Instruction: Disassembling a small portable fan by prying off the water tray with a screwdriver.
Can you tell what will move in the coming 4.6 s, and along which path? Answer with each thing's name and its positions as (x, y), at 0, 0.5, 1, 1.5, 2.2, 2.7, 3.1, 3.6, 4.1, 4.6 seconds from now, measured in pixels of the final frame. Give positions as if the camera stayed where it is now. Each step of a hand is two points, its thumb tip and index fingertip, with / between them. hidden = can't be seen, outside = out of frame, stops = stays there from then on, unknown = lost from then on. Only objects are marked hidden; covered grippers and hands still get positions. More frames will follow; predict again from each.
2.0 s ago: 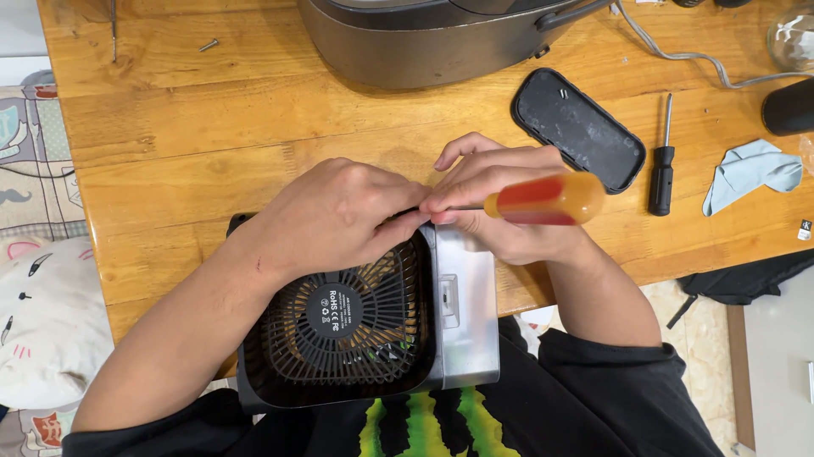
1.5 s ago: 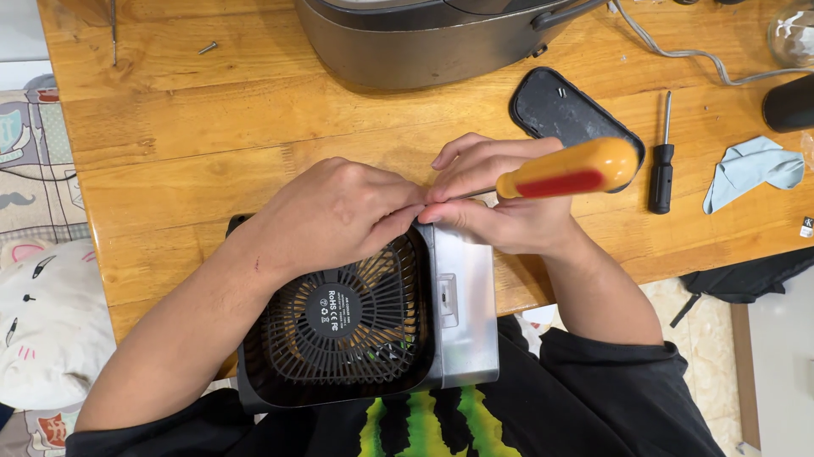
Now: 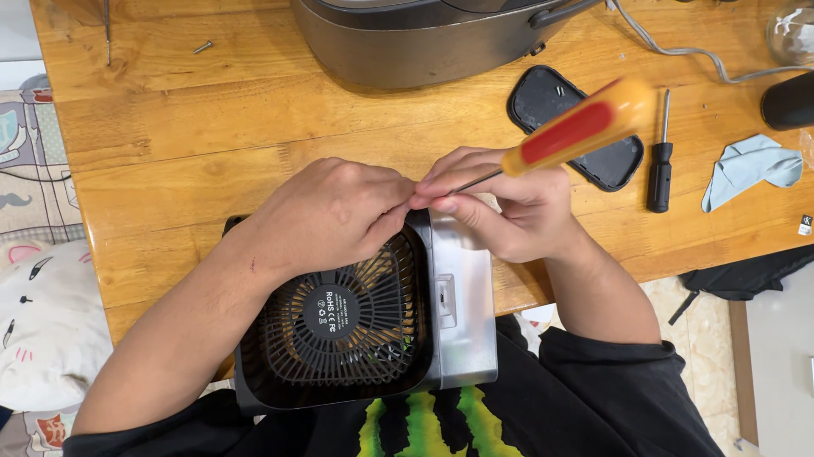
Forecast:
black portable fan with translucent water tank: (364, 308) (364, 309) (363, 308) (363, 308) (361, 306) (361, 307) (361, 306) (353, 300) (322, 271) (332, 233)
long screwdriver with yellow and red handle: (524, 156) (547, 148) (591, 132) (645, 121) (627, 25) (626, 25) (629, 28) (663, 16) (660, 29) (634, 52)
small silver screw: hidden hidden hidden (423, 204) (560, 102) (567, 97) (557, 100) (557, 100) (557, 100) hidden
left hand: (403, 203)/(405, 211) (402, 204)/(418, 204) (406, 205)/(424, 202) (404, 199)/(425, 193) (401, 200)/(416, 190) (417, 212)/(416, 200) (417, 224)/(420, 216) (324, 210)/(423, 170) (221, 274)/(261, 198) (259, 329)/(315, 229)
right hand: (433, 206)/(425, 194) (439, 200)/(430, 189) (450, 193)/(445, 185) (475, 176)/(467, 170) (597, 33)/(604, 47) (602, 30)/(612, 42) (601, 26)/(618, 45) (629, 11)/(650, 37) (640, 15)/(662, 39) (522, 104)/(539, 93)

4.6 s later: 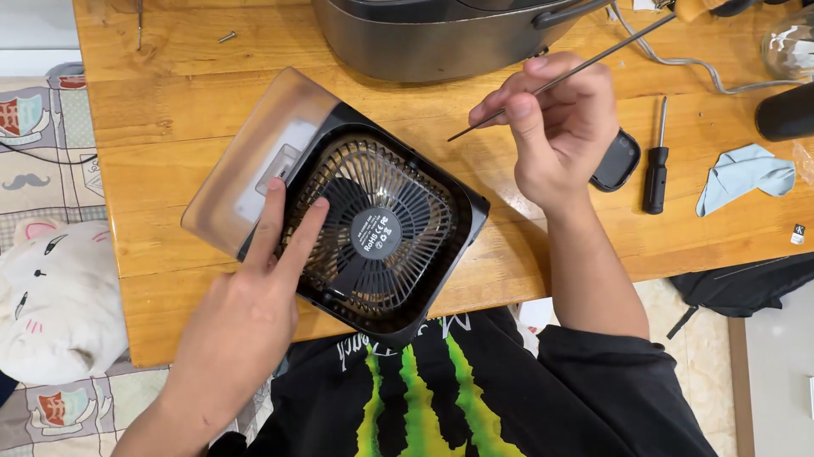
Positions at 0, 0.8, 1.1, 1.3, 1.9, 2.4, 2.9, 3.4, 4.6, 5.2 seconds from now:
black portable fan with translucent water tank: (338, 213) (394, 249) (390, 250) stops
long screwdriver with yellow and red handle: (623, 44) (597, 60) (518, 78) (510, 88) (512, 102) (506, 101) (514, 102) (521, 107) (528, 124) (522, 139)
left hand: (264, 302)/(322, 208) (423, 186)/(440, 140) (420, 153)/(442, 115) (420, 155)/(451, 121) (442, 160)/(479, 97) (447, 164)/(455, 156) (449, 162)/(453, 160) (453, 163)/(454, 158) (449, 167)/(451, 160) (445, 169)/(437, 168)
right hand: (520, 91)/(536, 82) (478, 121)/(478, 94) (443, 134)/(448, 115) (438, 139)/(451, 125) (445, 147)/(451, 136) (536, 172)/(586, 98) (543, 119)/(578, 56) (507, 107)/(547, 38) (444, 170)/(470, 132) (450, 153)/(443, 147)

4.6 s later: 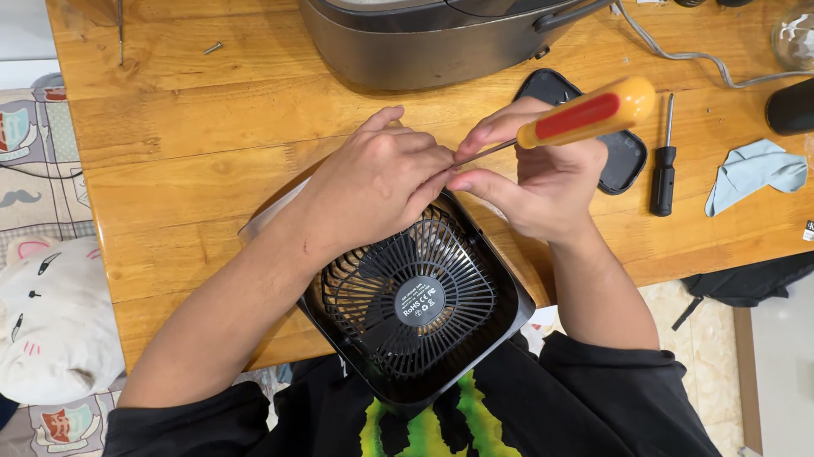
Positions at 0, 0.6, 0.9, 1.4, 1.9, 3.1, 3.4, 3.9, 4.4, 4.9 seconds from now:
long screwdriver with yellow and red handle: (534, 133) (529, 151) (534, 150) (544, 146) (554, 138) (559, 111) (586, 102) (666, 78) (622, 60) (623, 57)
small silver screw: hidden hidden hidden hidden hidden hidden (435, 171) (439, 173) (559, 110) (559, 101)
left hand: (452, 178)/(454, 169) (447, 179)/(439, 177) (450, 181)/(445, 176) (447, 176)/(440, 179) (453, 178)/(448, 175) (446, 176)/(449, 163) (422, 173)/(455, 156) (416, 165)/(454, 145) (419, 162)/(455, 137) (441, 180)/(455, 176)
right hand: (447, 185)/(474, 144) (453, 167)/(446, 161) (442, 177)/(462, 164) (457, 166)/(452, 163) (452, 169)/(465, 160) (458, 157)/(464, 150) (467, 150)/(470, 140) (501, 135)/(502, 126) (625, 33)/(651, 27) (618, 34)/(649, 30)

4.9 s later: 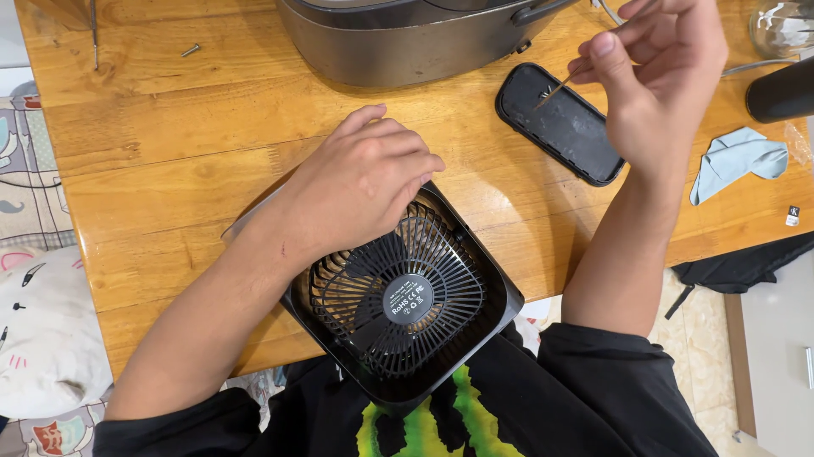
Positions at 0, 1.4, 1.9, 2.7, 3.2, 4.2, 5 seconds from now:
black portable fan with translucent water tank: (378, 270) (357, 238) (355, 235) (316, 211) stops
long screwdriver with yellow and red handle: (603, 51) (510, 122) (677, 52) (575, 103) (585, 114) (587, 142) (583, 142)
left hand: (427, 178)/(442, 174) (413, 178)/(418, 164) (409, 178)/(413, 156) (460, 208)/(464, 161) (472, 214)/(470, 160) (467, 217)/(464, 173) (467, 217)/(463, 172)
right hand: (597, 28)/(627, 23) (438, 161)/(443, 152) (541, 122)/(552, 95) (478, 150)/(488, 142) (485, 157)/(490, 150) (642, 154)/(593, 79) (616, 139)/(710, 89)

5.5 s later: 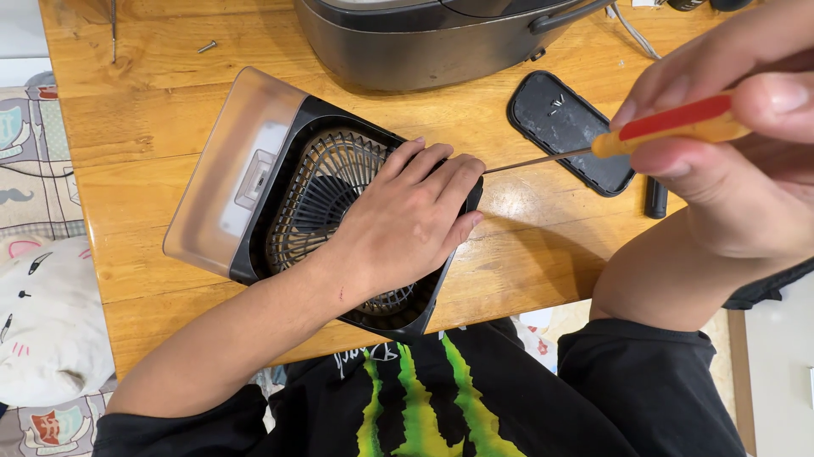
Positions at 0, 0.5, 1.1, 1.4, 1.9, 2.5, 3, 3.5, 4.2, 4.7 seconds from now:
long screwdriver with yellow and red handle: (610, 145) (625, 141) (625, 137) (617, 134) (618, 137) (600, 140) (612, 143) (622, 140) (630, 123) (707, 91)
left hand: (481, 218)/(477, 170) (481, 218)/(478, 173) (485, 214)/(482, 167) (486, 216)/(484, 167) (484, 215)/(482, 172) (484, 215)/(478, 171) (484, 214)/(480, 170) (484, 213)/(477, 174) (483, 214)/(479, 165) (483, 214)/(483, 154)
right hand: (665, 150)/(711, 117) (703, 132)/(698, 125) (535, 195)/(570, 96) (504, 178)/(530, 158) (506, 168)/(511, 153) (485, 180)/(505, 157) (491, 176)/(499, 162) (491, 173)/(496, 172) (495, 167)/(487, 146) (520, 153)/(512, 125)

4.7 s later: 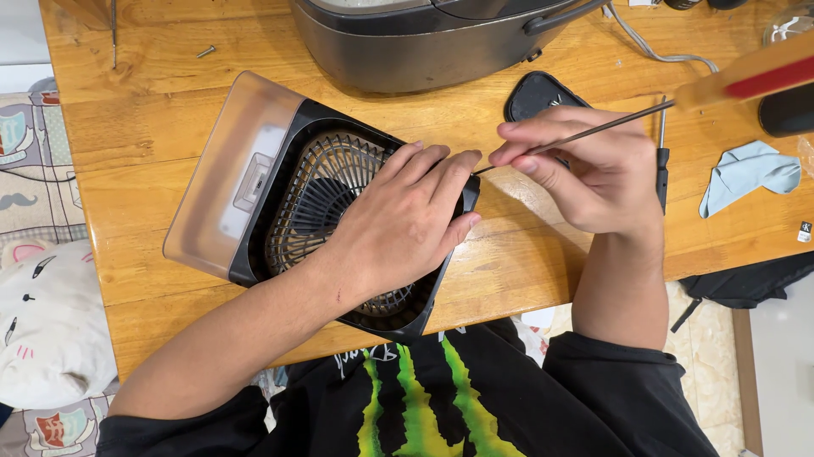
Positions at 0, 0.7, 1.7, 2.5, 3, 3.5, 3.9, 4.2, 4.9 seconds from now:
black portable fan with translucent water tank: (323, 208) (323, 208) (322, 211) (321, 214) (325, 215) (326, 219) (330, 211) (329, 215) (369, 201)
long screwdriver with yellow and red handle: (680, 99) (627, 50) (719, 96) (686, 107) (678, 106) (685, 111) stops
small silver screw: (476, 173) (555, 114) hidden hidden hidden hidden hidden hidden hidden
left hand: (477, 217)/(476, 158) (479, 216)/(473, 152) (475, 218)/(470, 169) (476, 219)/(471, 170) (478, 219)/(471, 175) (418, 285)/(412, 251) (233, 286)/(169, 250) (239, 277)/(169, 246) (387, 379)/(315, 416)
right hand: (511, 157)/(503, 129) (582, 69)/(593, 69) (699, 143)/(704, 140) (670, 152)/(682, 139) (673, 155)/(684, 138) (679, 158)/(689, 138) (504, 186)/(509, 158) (456, 214)/(453, 183) (467, 214)/(473, 185)

